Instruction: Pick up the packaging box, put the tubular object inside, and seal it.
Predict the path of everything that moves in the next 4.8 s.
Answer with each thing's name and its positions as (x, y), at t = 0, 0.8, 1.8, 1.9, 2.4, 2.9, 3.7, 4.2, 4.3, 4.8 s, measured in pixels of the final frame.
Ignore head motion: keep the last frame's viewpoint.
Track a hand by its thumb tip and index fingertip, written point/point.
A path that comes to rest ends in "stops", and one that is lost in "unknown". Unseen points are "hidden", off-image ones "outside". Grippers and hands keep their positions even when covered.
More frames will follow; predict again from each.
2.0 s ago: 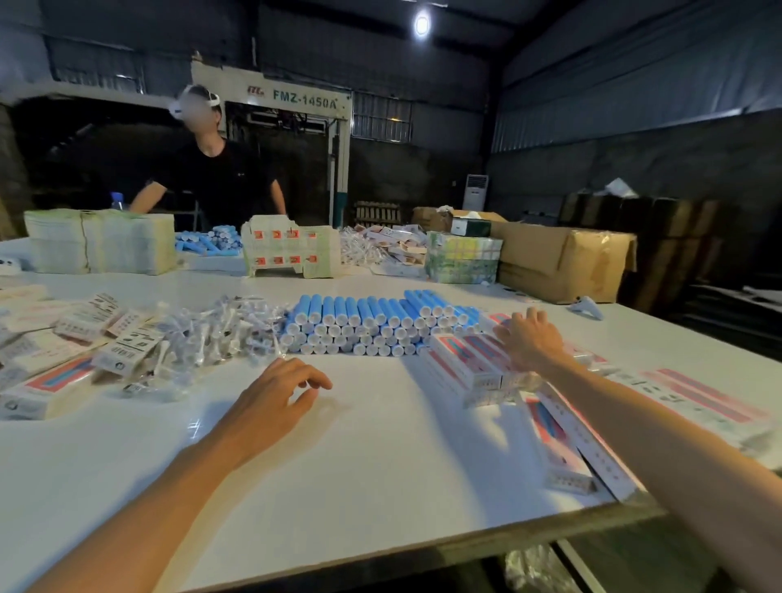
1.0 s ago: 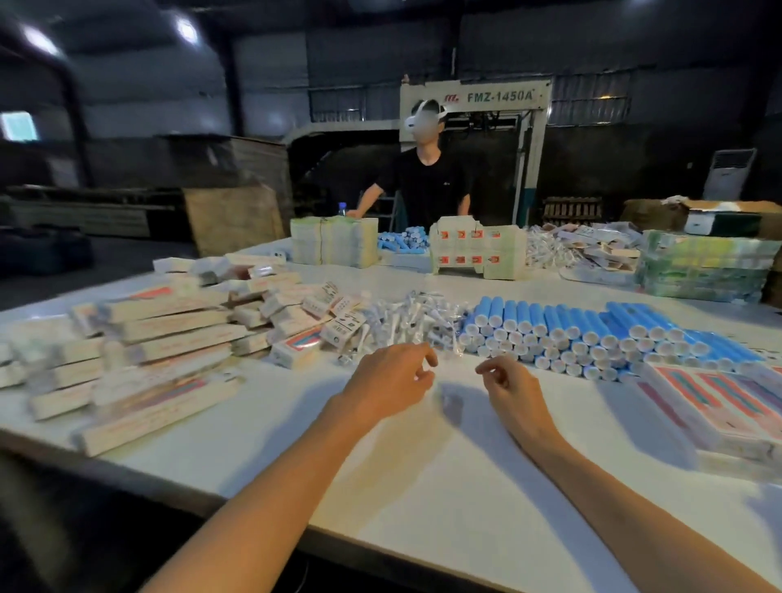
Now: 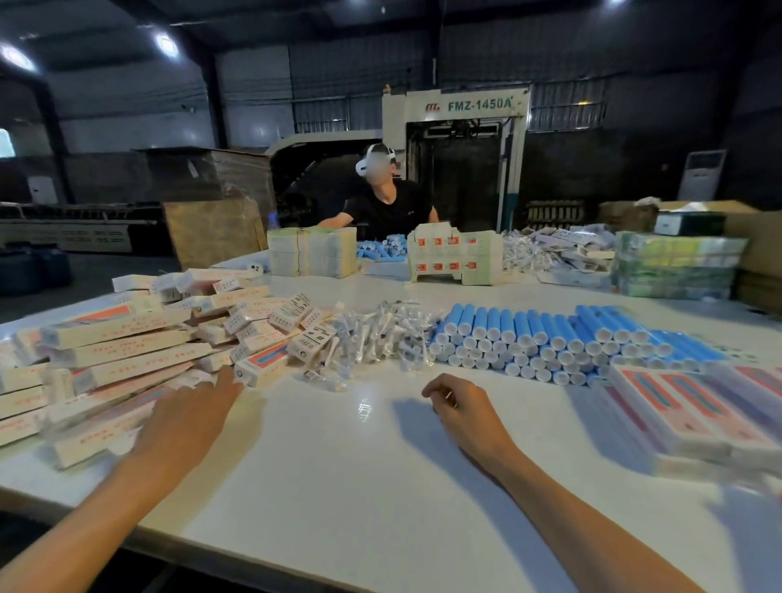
pink and white toothbrush box: (171, 397) (370, 356) (395, 368) (394, 369) (381, 368) (363, 359) (354, 356) (381, 365) stops
blue tubular toothbrush handle: hidden (584, 313) (530, 264) (495, 258) (425, 274) hidden hidden hidden hidden hidden
brush head in clear wrapper: hidden hidden hidden hidden hidden hidden (419, 338) (412, 266) (408, 294) hidden
left hand: (229, 390)/(222, 358) (353, 321)/(370, 335) (400, 340)/(396, 326) (403, 339)/(397, 325) (395, 335)/(393, 320) (370, 328)/(372, 314) (361, 328)/(365, 319) (394, 338)/(394, 319) (399, 339)/(400, 320) (396, 333)/(397, 318)
right hand: (439, 395)/(426, 396) (593, 316)/(601, 317) (528, 269)/(522, 279) (496, 251)/(482, 264) (410, 271)/(431, 252) (409, 291)/(403, 285) (438, 344)/(432, 344) (434, 247)/(420, 251) (421, 272)/(408, 277) (402, 300)/(397, 297)

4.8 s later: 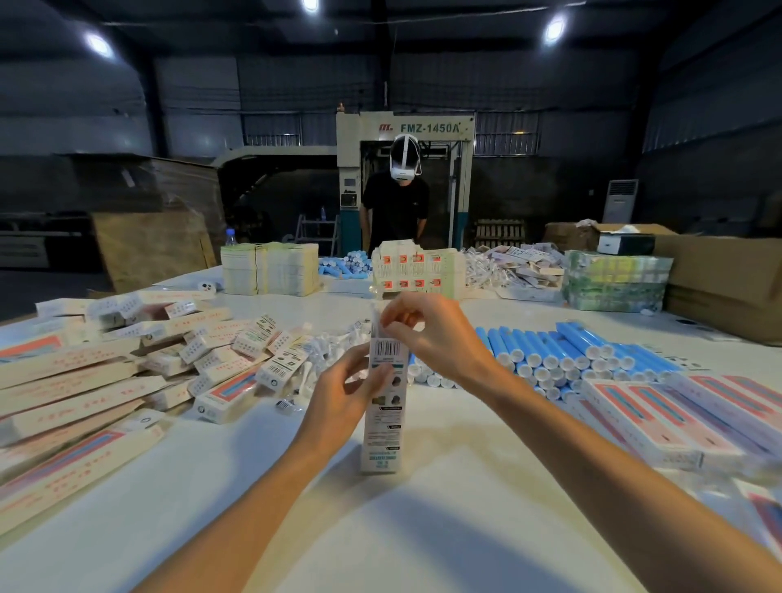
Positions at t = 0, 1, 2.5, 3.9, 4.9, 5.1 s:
pink and white toothbrush box: (386, 401) (416, 399) (434, 409) (430, 417) (424, 410) (433, 412)
left hand: (386, 360)/(383, 342) (417, 360)/(397, 320) (438, 367)/(432, 336) (436, 370)/(428, 338) (430, 365)/(408, 329) (435, 370)/(418, 335)
right hand: (390, 324)/(385, 321) (420, 367)/(430, 329) (453, 328)/(446, 322) (445, 336)/(440, 336) (439, 335)/(435, 337) (444, 332)/(441, 332)

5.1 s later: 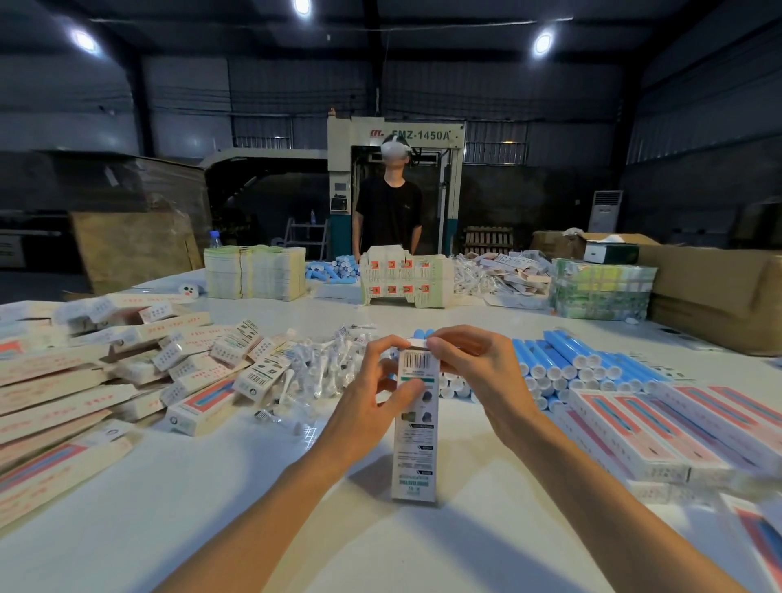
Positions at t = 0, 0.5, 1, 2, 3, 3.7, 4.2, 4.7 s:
pink and white toothbrush box: (417, 424) (412, 425) (403, 424) (414, 419) (652, 403) hidden hidden hidden
pink and white toothbrush box: (64, 471) (64, 471) (64, 471) (64, 471) (64, 471) (64, 471) (5, 510) (254, 427)
left hand: (420, 380)/(403, 343) (416, 368)/(404, 342) (404, 367)/(400, 340) (393, 362)/(394, 348) (416, 431)/(435, 431) (198, 427)/(183, 395) (112, 450)/(85, 444) (252, 354)/(250, 354)
right hand: (430, 340)/(426, 341) (428, 343)/(419, 346) (425, 363)/(410, 338) (408, 386)/(392, 374) (631, 385)/(637, 378) (421, 414)/(405, 411) (420, 416)/(404, 416) (418, 420)/(401, 418)

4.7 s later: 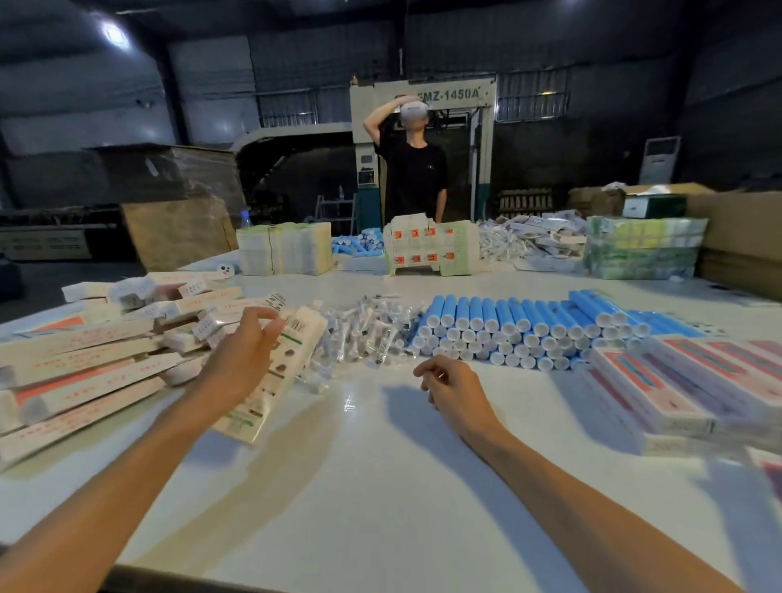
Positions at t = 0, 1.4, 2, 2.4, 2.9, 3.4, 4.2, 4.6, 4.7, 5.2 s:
pink and white toothbrush box: (269, 379) (356, 361) (360, 362) (347, 357) (294, 342) (293, 340) (355, 364) stops
blue tubular toothbrush handle: (594, 307) (519, 263) (429, 260) (399, 293) hidden hidden hidden hidden hidden hidden
brush head in clear wrapper: hidden hidden hidden hidden hidden (388, 332) (407, 291) hidden hidden hidden
left hand: (273, 320)/(273, 320) (403, 345)/(402, 330) (406, 342)/(403, 330) (393, 339)/(396, 327) (331, 325)/(335, 326) (347, 324)/(349, 319) (406, 339)/(406, 325) (404, 336)/(404, 324) (401, 335)/(402, 324) (403, 337)/(392, 297)
right hand: (434, 379)/(417, 377) (540, 282)/(538, 285) (421, 265)/(448, 214) (399, 298)/(402, 294) (413, 339)/(395, 324) (418, 342)/(387, 327) (409, 274)/(403, 281) (390, 294)/(393, 290) (399, 289)/(395, 287) (419, 324)/(409, 299)

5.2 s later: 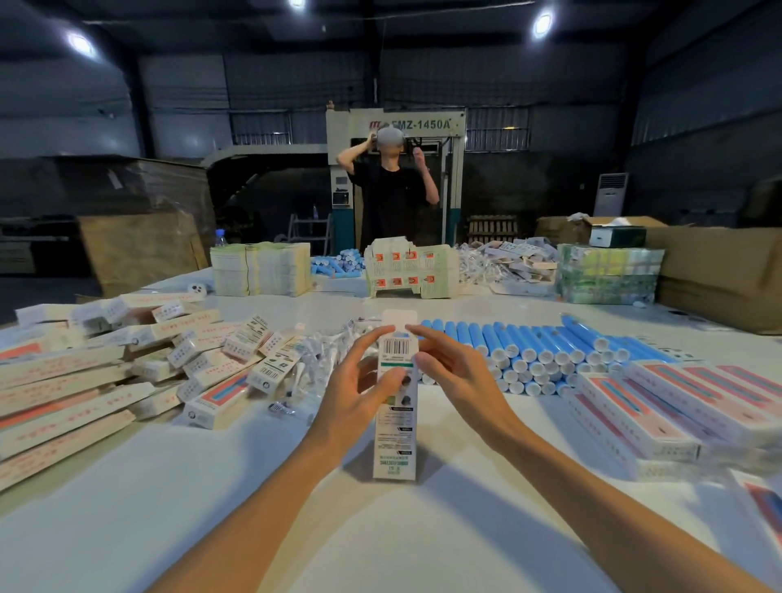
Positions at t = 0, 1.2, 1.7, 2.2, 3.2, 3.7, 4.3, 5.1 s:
pink and white toothbrush box: (396, 403) (389, 419) (400, 419) (375, 416) (400, 417) (600, 390) (645, 409) (645, 409)
pink and white toothbrush box: (76, 415) (76, 415) (76, 415) (76, 415) (76, 415) (76, 415) (76, 415) (57, 432)
left hand: (403, 366)/(391, 325) (407, 374)/(398, 339) (404, 369)/(392, 335) (389, 359)/(378, 326) (379, 359)/(371, 342) (404, 403)/(418, 387) (405, 412)/(424, 414) (151, 402)/(134, 375)
right hand: (418, 353)/(408, 327) (421, 331)/(410, 333) (411, 339)/(408, 339) (408, 345)/(394, 335) (400, 375)/(380, 381) (564, 365)/(582, 356) (534, 350)/(543, 349) (400, 413)/(396, 424)

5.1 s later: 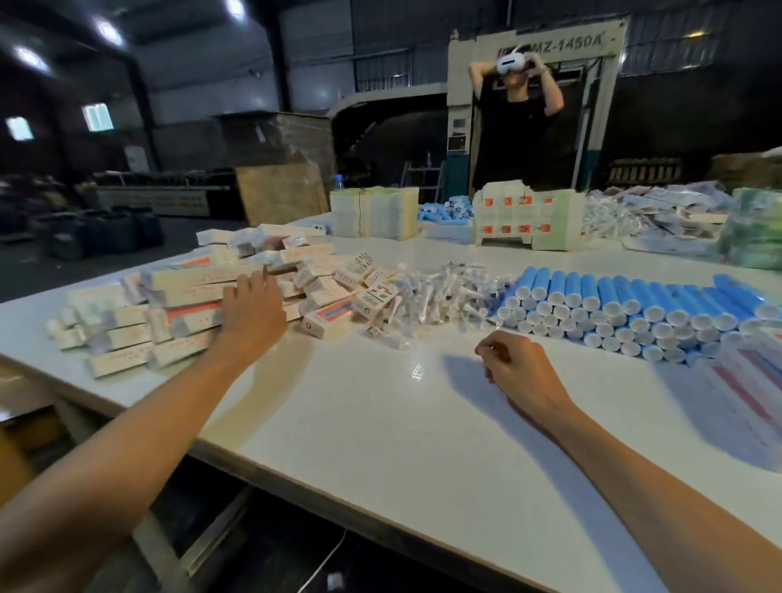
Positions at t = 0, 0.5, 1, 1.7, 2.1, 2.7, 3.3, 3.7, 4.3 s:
pink and white toothbrush box: (220, 314) (271, 278) (420, 293) (430, 301) (438, 295) (427, 290) (410, 293) (394, 288) (391, 285)
blue tubular toothbrush handle: (743, 295) (743, 295) (743, 295) (707, 290) (714, 272) (516, 201) hidden hidden hidden
left hand: (280, 309)/(269, 287) (280, 282)/(256, 299) (445, 304)/(430, 286) (444, 300)/(456, 301) (467, 316)/(465, 311) (475, 310)/(454, 300) (449, 296)/(436, 282) (427, 290)/(417, 282) (432, 292)/(424, 282)
right hand: (487, 351)/(481, 359) (485, 353)/(478, 360) (490, 348)/(480, 354) (706, 281)/(726, 265) (733, 295)/(746, 273) (496, 222)/(575, 149) (479, 243)/(479, 236) (482, 319)/(481, 305) (501, 337)/(486, 299)

